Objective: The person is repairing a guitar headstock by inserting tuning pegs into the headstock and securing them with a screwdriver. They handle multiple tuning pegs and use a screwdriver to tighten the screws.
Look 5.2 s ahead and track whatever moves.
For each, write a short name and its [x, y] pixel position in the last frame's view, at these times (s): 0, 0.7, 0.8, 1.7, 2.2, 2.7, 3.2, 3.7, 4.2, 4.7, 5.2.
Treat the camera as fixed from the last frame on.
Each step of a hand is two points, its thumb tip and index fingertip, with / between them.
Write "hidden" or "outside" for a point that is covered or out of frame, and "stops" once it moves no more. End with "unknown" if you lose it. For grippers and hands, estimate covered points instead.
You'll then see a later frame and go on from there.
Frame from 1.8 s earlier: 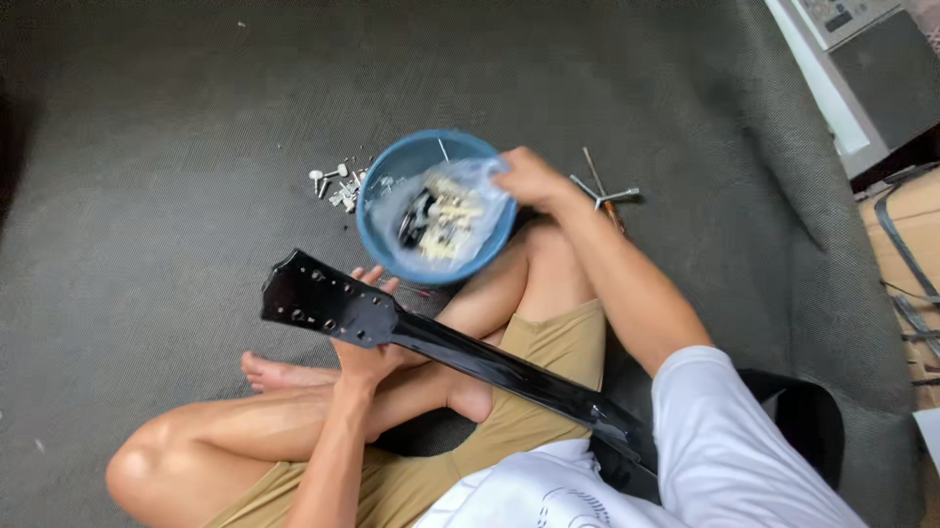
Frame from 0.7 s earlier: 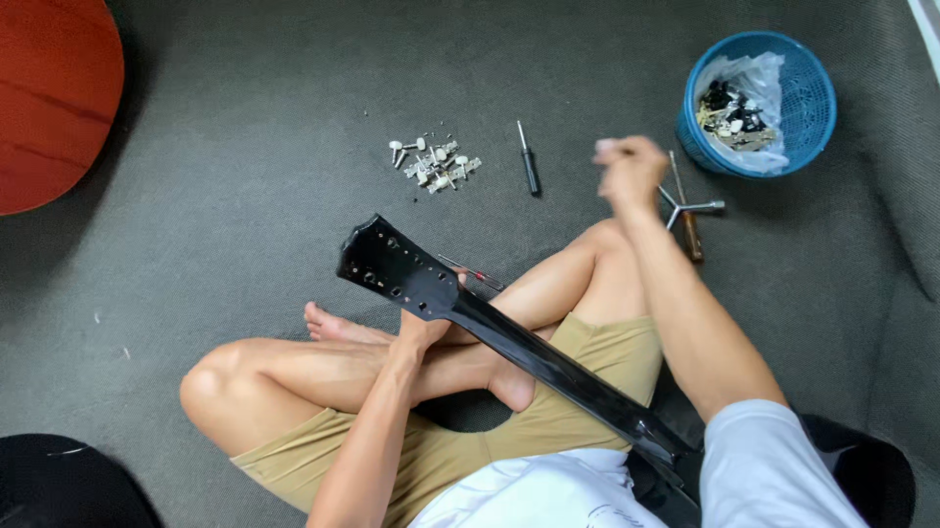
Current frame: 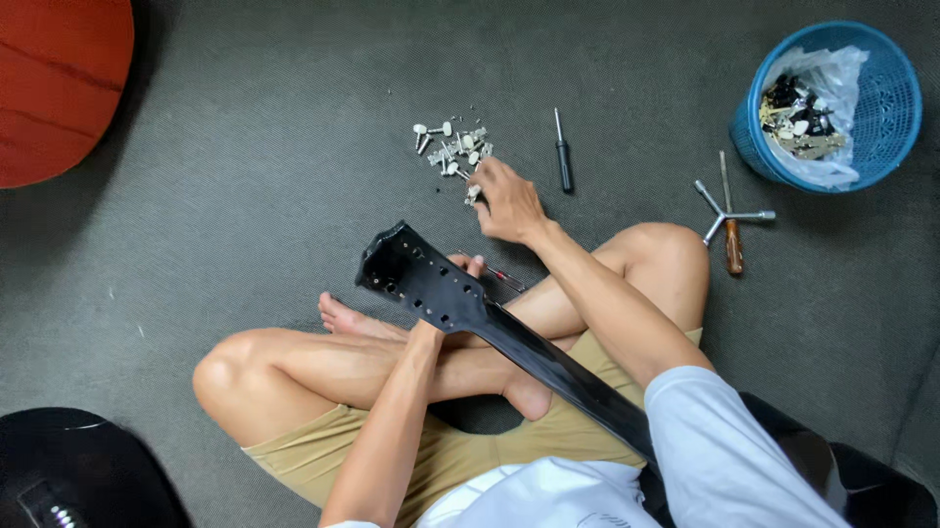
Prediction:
black unstrung guitar: [587, 389] [587, 386] [585, 387] [583, 395] [588, 399] [583, 392] [587, 410] [557, 445] [566, 443] [578, 430] [564, 407]
silver tuner mounting plate: hidden hidden hidden [506, 225] [471, 244] [467, 232] [496, 242] [400, 325] [400, 328] [404, 325] [413, 319]
left hand: [482, 253]/[481, 272] [442, 258]/[456, 251] [440, 267]/[452, 252] [461, 249]/[463, 251] [475, 253]/[466, 242] [482, 259]/[474, 255] [374, 290]/[389, 282] [385, 315]/[358, 290] [382, 316]/[355, 288] [386, 314]/[354, 288] [393, 309]/[380, 311]
right hand: [475, 202]/[472, 189] [473, 207]/[479, 209] [473, 198]/[476, 197] [488, 197]/[499, 190] [461, 232]/[465, 213] [464, 219]/[464, 198] [495, 225]/[492, 214] [391, 316]/[388, 316] [391, 317]/[380, 326] [398, 318]/[392, 326] [516, 126]/[513, 123]

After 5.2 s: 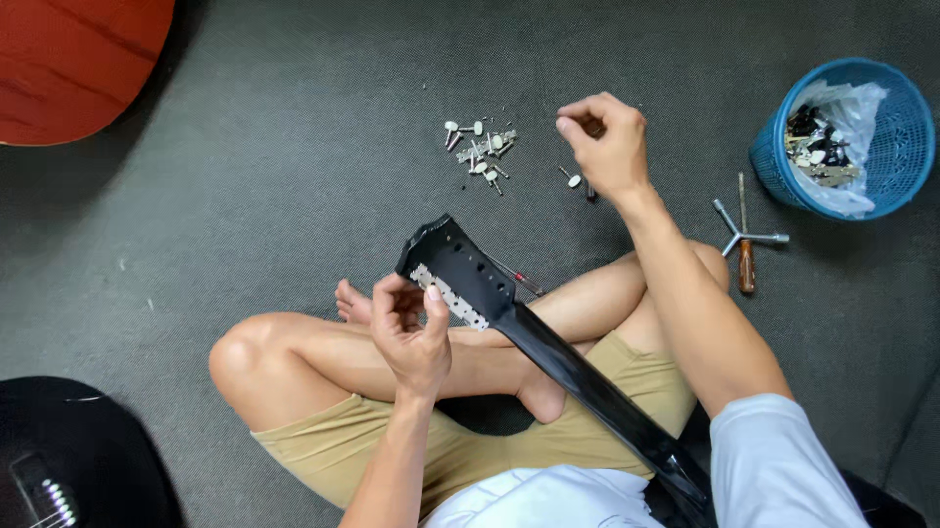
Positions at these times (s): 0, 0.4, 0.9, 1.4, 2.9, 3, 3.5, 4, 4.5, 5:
black unstrung guitar: [596, 393] [590, 366] [599, 371] [650, 410] [618, 406] [612, 407] [626, 407] [627, 415] [619, 421] [614, 422]
left hand: [432, 286]/[417, 287] [433, 293]/[418, 288] [428, 290]/[414, 279] [441, 285]/[421, 268] [439, 288]/[415, 268] [435, 289]/[412, 272] [437, 283]/[413, 268] [437, 281]/[413, 266] [421, 281]/[393, 262] [443, 292]/[381, 270]
right hand: [562, 119]/[559, 117] [516, 126]/[514, 124] [532, 185]/[533, 183] [748, 212]/[751, 211] [524, 234]/[529, 228] [541, 204]/[541, 199] [534, 201]/[537, 198] [534, 204]/[536, 203] [493, 269]/[503, 266] [486, 255]/[496, 260]

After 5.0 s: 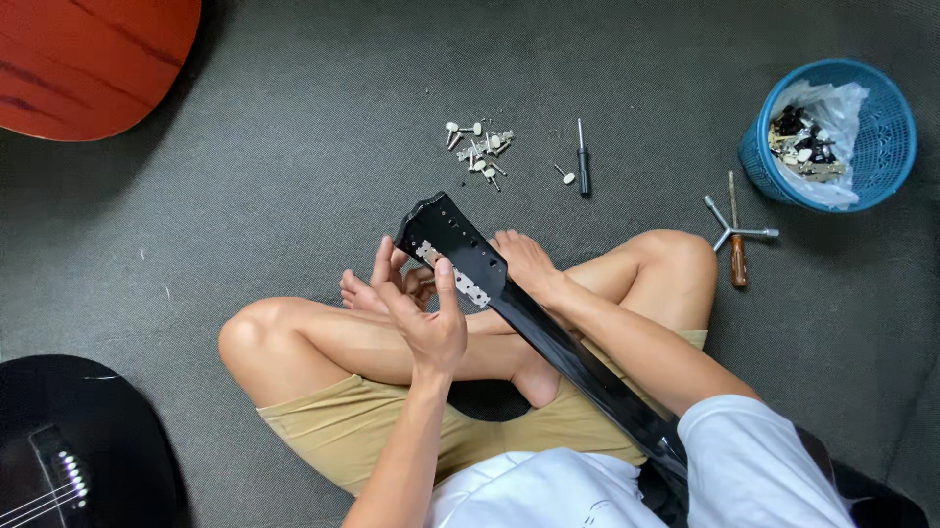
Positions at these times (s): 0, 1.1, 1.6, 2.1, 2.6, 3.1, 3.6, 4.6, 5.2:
black unstrung guitar: [595, 378] [576, 436] [576, 436] [576, 436] [576, 436] [576, 436] [576, 436] [576, 436] [559, 395]
small red-handled screwdriver: hidden hidden hidden hidden hidden [448, 357] [448, 354] hidden [472, 284]
left hand: [439, 267]/[382, 244] [463, 325]/[464, 298] [479, 377]/[480, 364] [484, 391]/[489, 387] [440, 341]/[449, 338] [445, 345]/[451, 348] [441, 341]/[447, 345] [454, 326]/[459, 325] [451, 274]/[421, 248]
right hand: [485, 245]/[495, 251] [474, 326]/[464, 325] [487, 374]/[474, 381] [485, 378]/[491, 380] [498, 363]/[475, 358] [479, 362]/[454, 351] [475, 355]/[453, 343] [474, 344]/[453, 337] [494, 287]/[474, 273]

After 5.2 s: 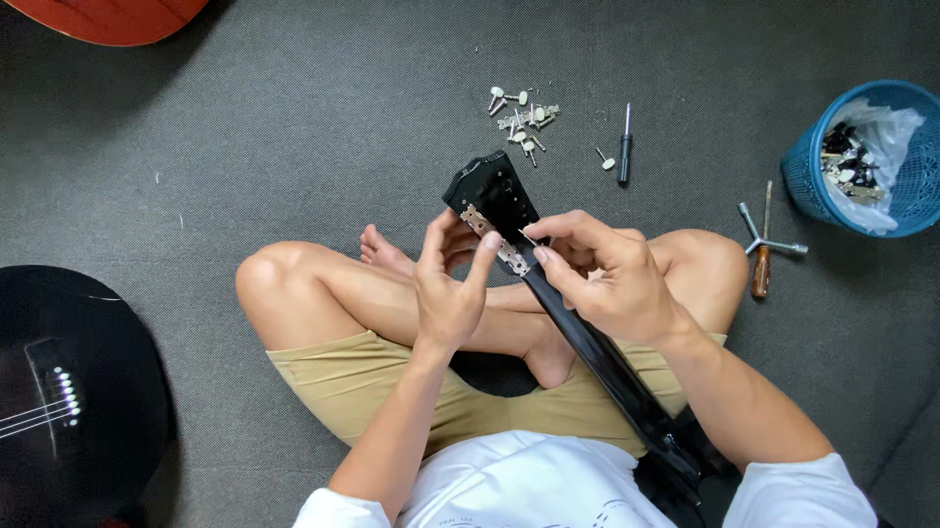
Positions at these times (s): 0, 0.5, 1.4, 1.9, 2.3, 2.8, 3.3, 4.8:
black unstrung guitar: [609, 370] [595, 364] [587, 363] [584, 364] [572, 366] [573, 375] [561, 377] [593, 390]
silver tuner mounting plate: [495, 241] [493, 241] [493, 239] [492, 239] [491, 239] [489, 237] [488, 234] [473, 226]
small red-handled screwdriver: [535, 245] [503, 219] hidden hidden hidden hidden [480, 217] hidden
left hand: [496, 237]/[466, 206] [485, 223]/[472, 211] [476, 214]/[472, 214] [475, 220]/[468, 219] [473, 218]/[430, 192] [469, 209]/[461, 210] [468, 211]/[460, 204] [499, 253]/[445, 228]
right hand: [546, 253]/[530, 235] [513, 219]/[502, 213] [488, 211]/[485, 208] [491, 225]/[491, 216] [511, 226]/[506, 213] [509, 218]/[501, 211] [523, 221]/[493, 220] [512, 234]/[477, 229]

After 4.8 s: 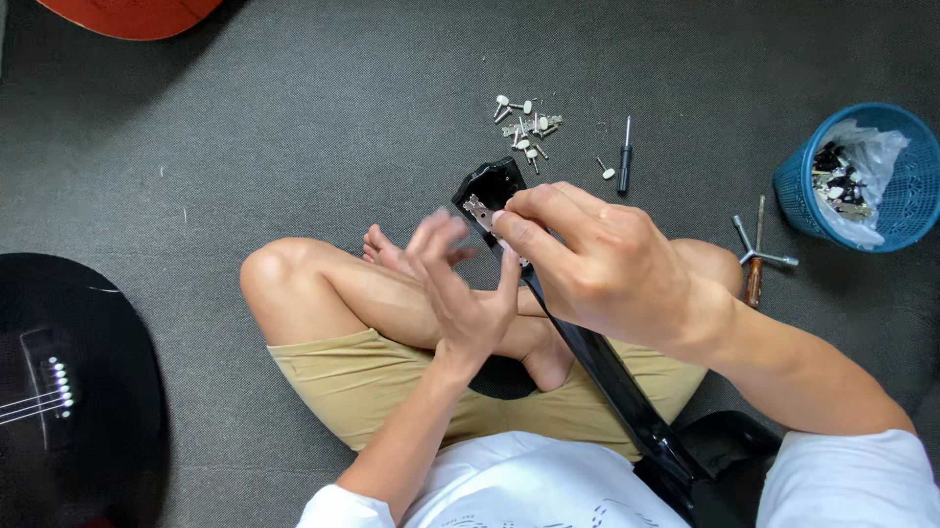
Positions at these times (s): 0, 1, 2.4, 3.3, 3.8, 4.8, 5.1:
small red-handled screwdriver: hidden hidden [500, 231] [491, 214] [491, 222] stops
left hand: [512, 250]/[461, 223] [509, 263]/[505, 258] [468, 218]/[444, 180] [478, 209]/[469, 204] [475, 215]/[464, 204] [490, 224]/[463, 247] [493, 219]/[480, 234]
right hand: [534, 225]/[500, 220] [521, 228]/[495, 220] [491, 239]/[548, 261] [514, 241]/[516, 228] [486, 245]/[533, 246] [496, 236]/[505, 241] [513, 243]/[516, 244]

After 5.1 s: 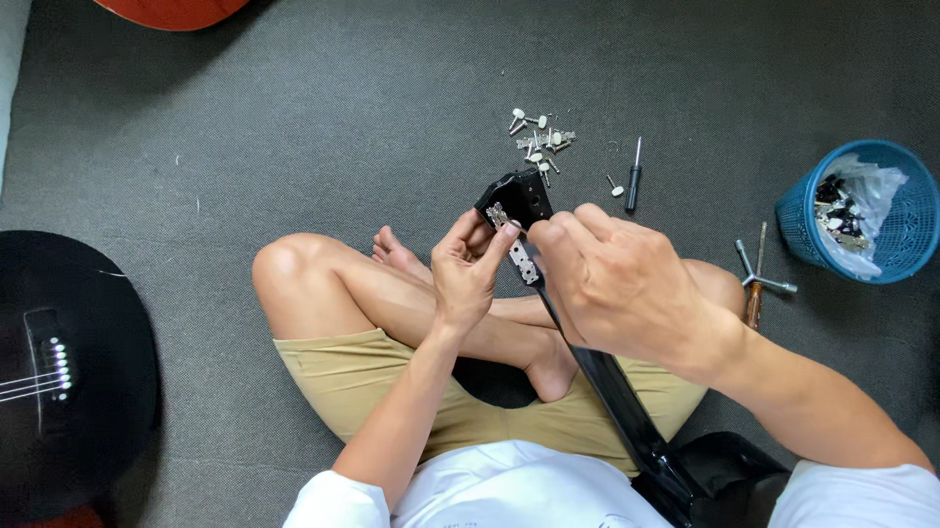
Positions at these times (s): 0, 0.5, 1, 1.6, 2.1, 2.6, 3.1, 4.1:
black unstrung guitar: [614, 387] [612, 388] [617, 384] [630, 374] [619, 352] [639, 352] stops
small red-handled screwdriver: [523, 230] [523, 243] [653, 141] hidden hidden hidden [621, 409] [561, 337]
left hand: [513, 226]/[500, 239] [513, 228]/[490, 250] [516, 234]/[509, 216] [522, 271]/[510, 263] [523, 274]/[508, 272] [491, 274]/[495, 273] [554, 342]/[561, 337] [533, 321]/[542, 324]
right hand: [542, 247]/[544, 248] [500, 259]/[566, 270] [691, 122]/[710, 154] [598, 158]/[600, 156] [556, 116]/[557, 111] [578, 162]/[578, 167] [596, 354]/[576, 332] [593, 364]/[573, 336]

